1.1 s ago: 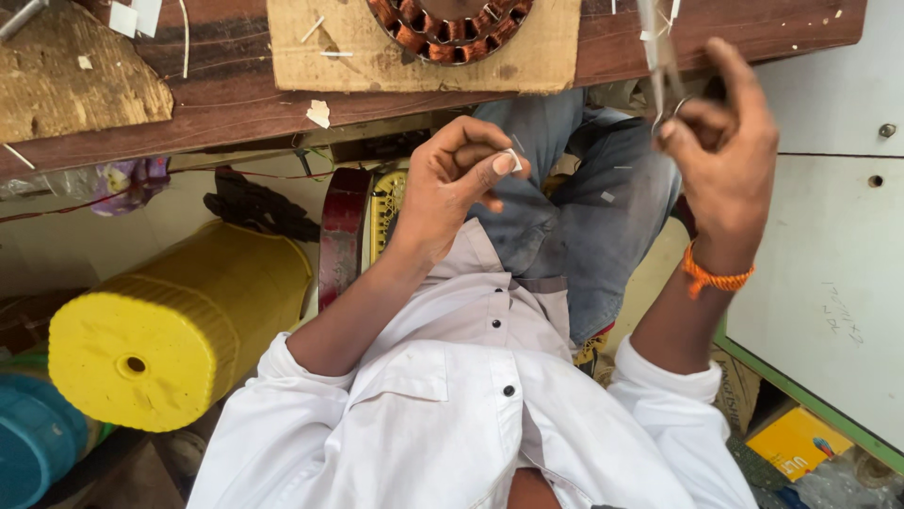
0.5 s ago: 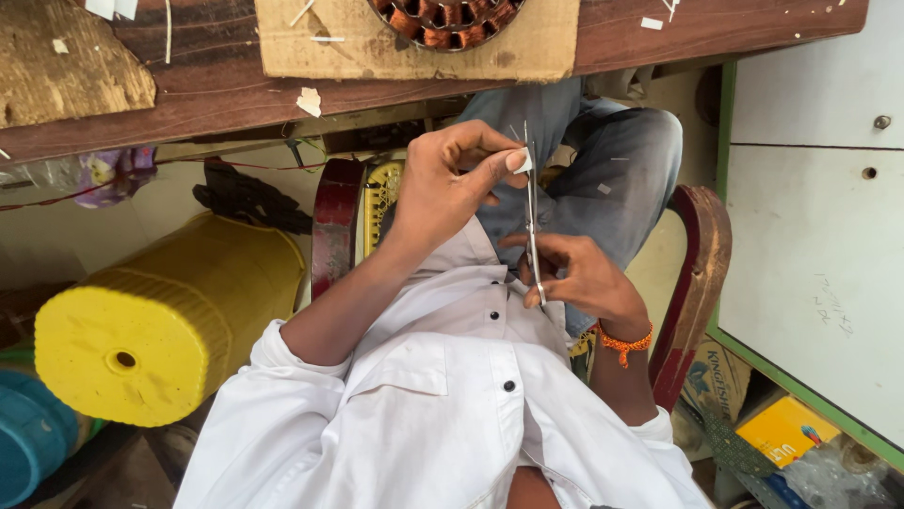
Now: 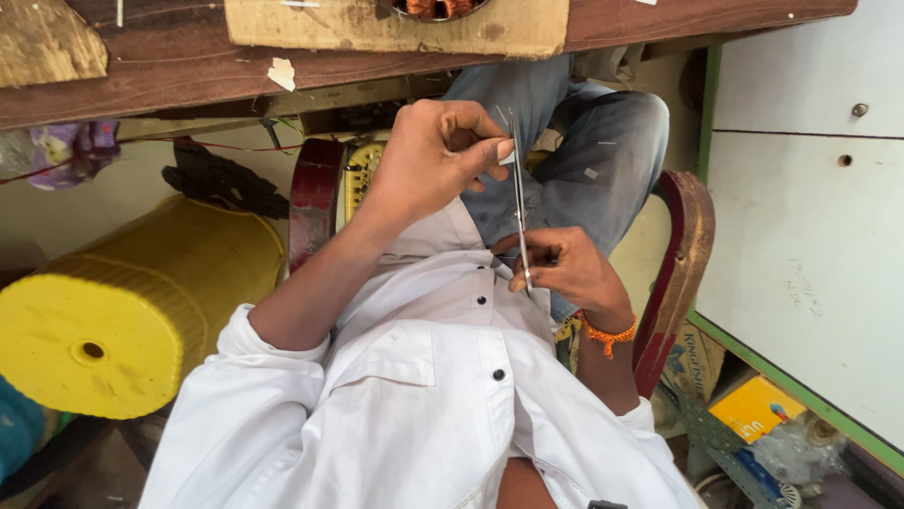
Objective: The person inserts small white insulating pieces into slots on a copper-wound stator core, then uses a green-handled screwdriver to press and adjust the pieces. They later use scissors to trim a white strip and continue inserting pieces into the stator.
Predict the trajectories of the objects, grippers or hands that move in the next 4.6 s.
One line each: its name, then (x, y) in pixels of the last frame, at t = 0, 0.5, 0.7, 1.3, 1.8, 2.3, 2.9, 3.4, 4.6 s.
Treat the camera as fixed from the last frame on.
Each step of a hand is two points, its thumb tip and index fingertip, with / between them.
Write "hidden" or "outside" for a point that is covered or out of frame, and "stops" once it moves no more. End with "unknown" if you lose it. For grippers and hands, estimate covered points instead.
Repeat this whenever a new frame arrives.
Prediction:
metal scissors: (520, 205) (783, 63) outside outside stops
small white insulating piece: (506, 154) (486, 132) (480, 137) (500, 142) (529, 90) (485, 99) (543, 46) outside hidden
left hand: (508, 140)/(505, 146) (482, 130)/(489, 130) (472, 137)/(482, 133) (490, 138)/(493, 131) (456, 87)/(449, 43) (477, 101)/(483, 80) (429, 67)/outside (476, 33)/outside (484, 24)/outside
right hand: (509, 286)/(500, 255) (687, 168)/(693, 113) (717, 16)/outside (507, 139)/(510, 119) (540, 90)/(551, 87) (497, 99)/(511, 94) (555, 44)/(564, 27) outside outside

